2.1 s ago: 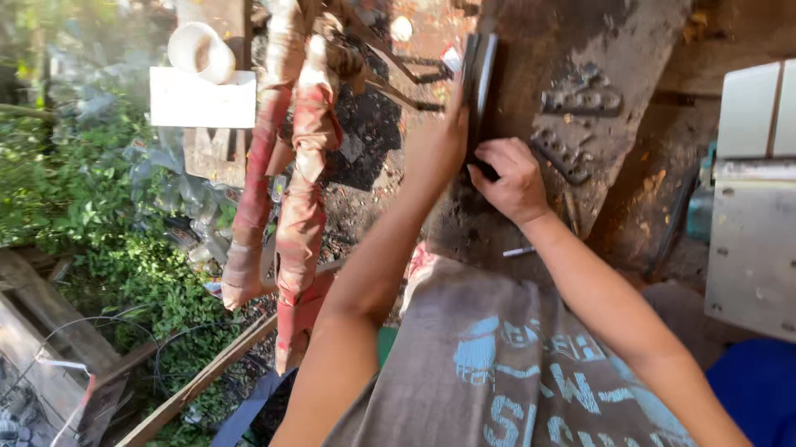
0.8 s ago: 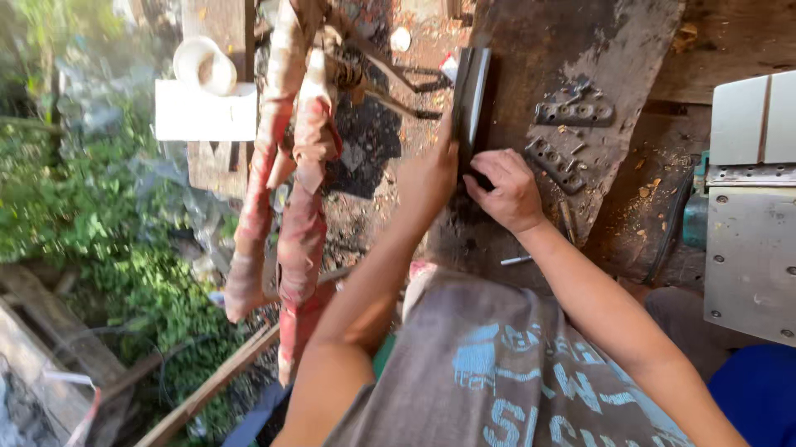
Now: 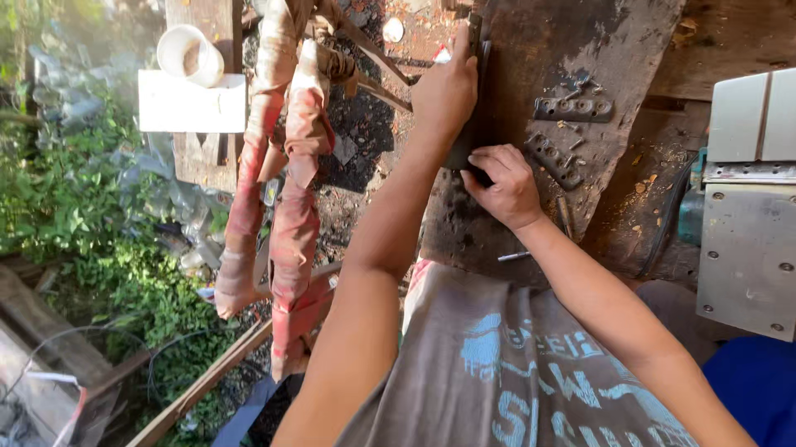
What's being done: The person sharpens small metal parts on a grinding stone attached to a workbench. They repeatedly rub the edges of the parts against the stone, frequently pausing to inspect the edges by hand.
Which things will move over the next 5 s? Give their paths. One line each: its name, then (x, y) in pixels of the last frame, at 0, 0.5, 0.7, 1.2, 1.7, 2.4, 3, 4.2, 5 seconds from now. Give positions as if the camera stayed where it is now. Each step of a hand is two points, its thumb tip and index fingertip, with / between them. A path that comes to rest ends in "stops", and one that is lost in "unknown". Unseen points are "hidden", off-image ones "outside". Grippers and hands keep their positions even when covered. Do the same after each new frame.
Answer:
flat steel planer blade: (474, 43) (461, 104) (462, 74) (462, 78) (469, 77) (425, 222) (521, 216) (532, 227) (664, 217)
dark rectangular sharpening stone: (478, 109) (477, 98) (476, 96) (484, 87) (501, 72) (454, 146) (454, 146) (454, 146) (514, 112)
left hand: (463, 83)/(458, 51) (460, 104)/(453, 62) (457, 109)/(448, 74) (459, 116)/(452, 85) (467, 91)/(463, 52) (406, 235)/(421, 222) (469, 231)/(482, 218) (480, 235)/(495, 206) (482, 125)/(504, 87)
right hand: (464, 173)/(472, 162) (467, 163)/(474, 151) (469, 159)/(477, 148) (475, 156)/(482, 143) (477, 164)/(485, 151) (486, 212)/(467, 184) (543, 227)/(543, 221) (555, 247)/(555, 223) (678, 213)/(704, 184)

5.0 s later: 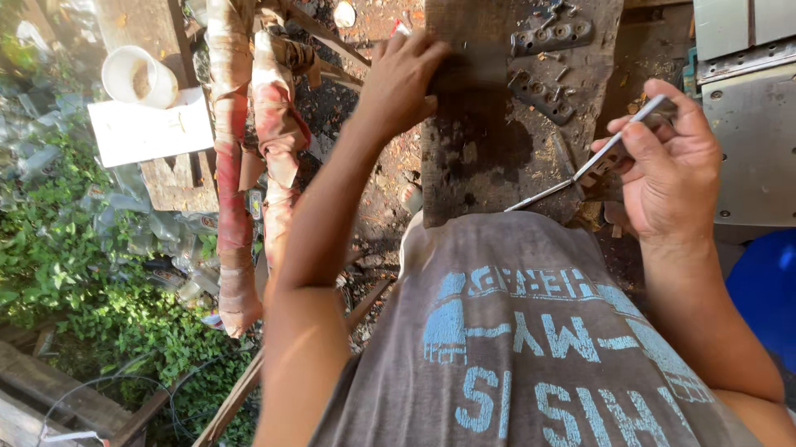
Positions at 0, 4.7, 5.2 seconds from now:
flat steel planer blade: (619, 137) (481, 97) (456, 110)
right hand: (631, 129)/(649, 95) (483, 65)/(488, 62) (450, 84)/(453, 77)

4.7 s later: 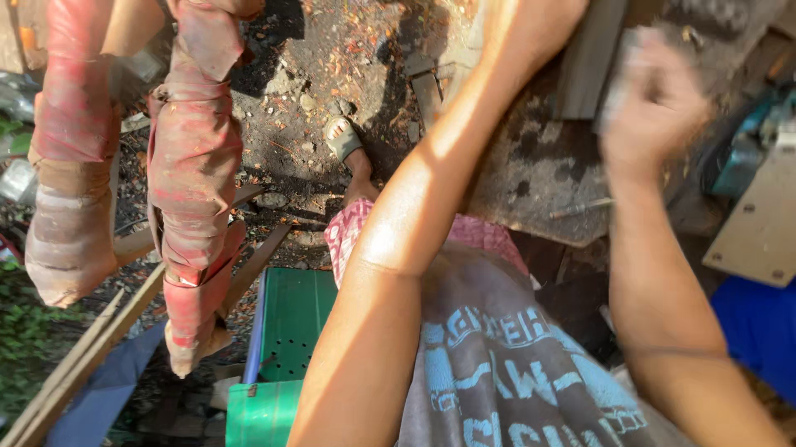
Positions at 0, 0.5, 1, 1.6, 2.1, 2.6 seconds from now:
flat steel planer blade: (614, 82) (592, 88) (586, 97) outside hidden hidden
dark rectangular sharpening stone: hidden hidden hidden (648, 6) (648, 26) (649, 44)
right hand: (652, 40)/(652, 39) (611, 48)/(614, 39) (603, 61)/(603, 51) (681, 9)/outside (703, 47)/(711, 26) outside

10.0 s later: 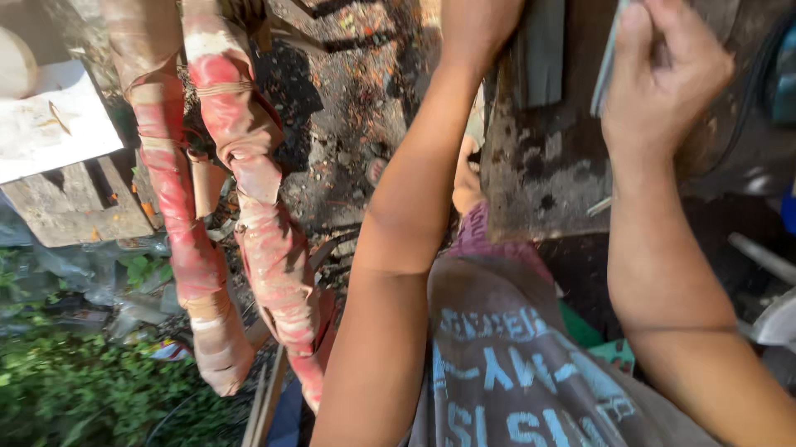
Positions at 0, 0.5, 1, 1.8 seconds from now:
flat steel planer blade: (607, 60) (579, 36) (577, 36) hidden
dark rectangular sharpening stone: hidden hidden (555, 21) (547, 46)
right hand: (620, 33)/(620, 12) (592, 6)/outside (586, 6)/outside outside

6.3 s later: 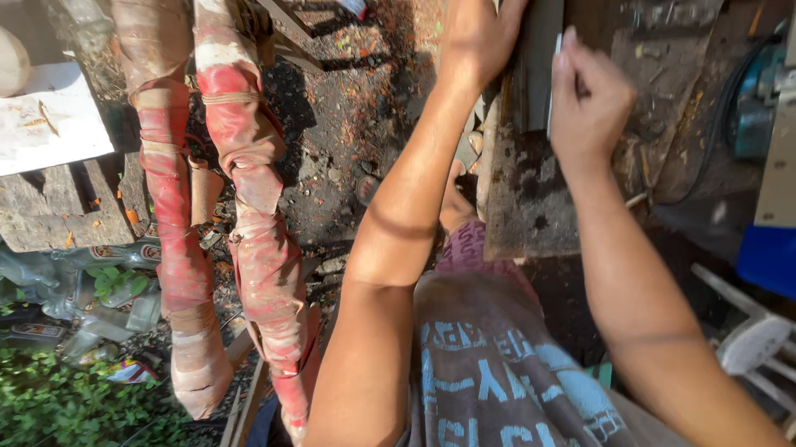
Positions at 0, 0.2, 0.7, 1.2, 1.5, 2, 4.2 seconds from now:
flat steel planer blade: (553, 84) (550, 73) (543, 46) (605, 215) (621, 215) (650, 152) hidden
dark rectangular sharpening stone: (535, 60) (681, 33) stops
left hand: outside (451, 108)/(427, 68) (343, 253)/(342, 253) (498, 230)/(495, 197) (593, 243)/(586, 212) (590, 167)/(595, 150) (447, 129)/(429, 107)
right hand: (569, 42)/(561, 35) (554, 66)/(556, 74) (555, 44)/(559, 47) (618, 197)/(652, 158) (651, 210)/(667, 196) (691, 172)/(699, 148) outside

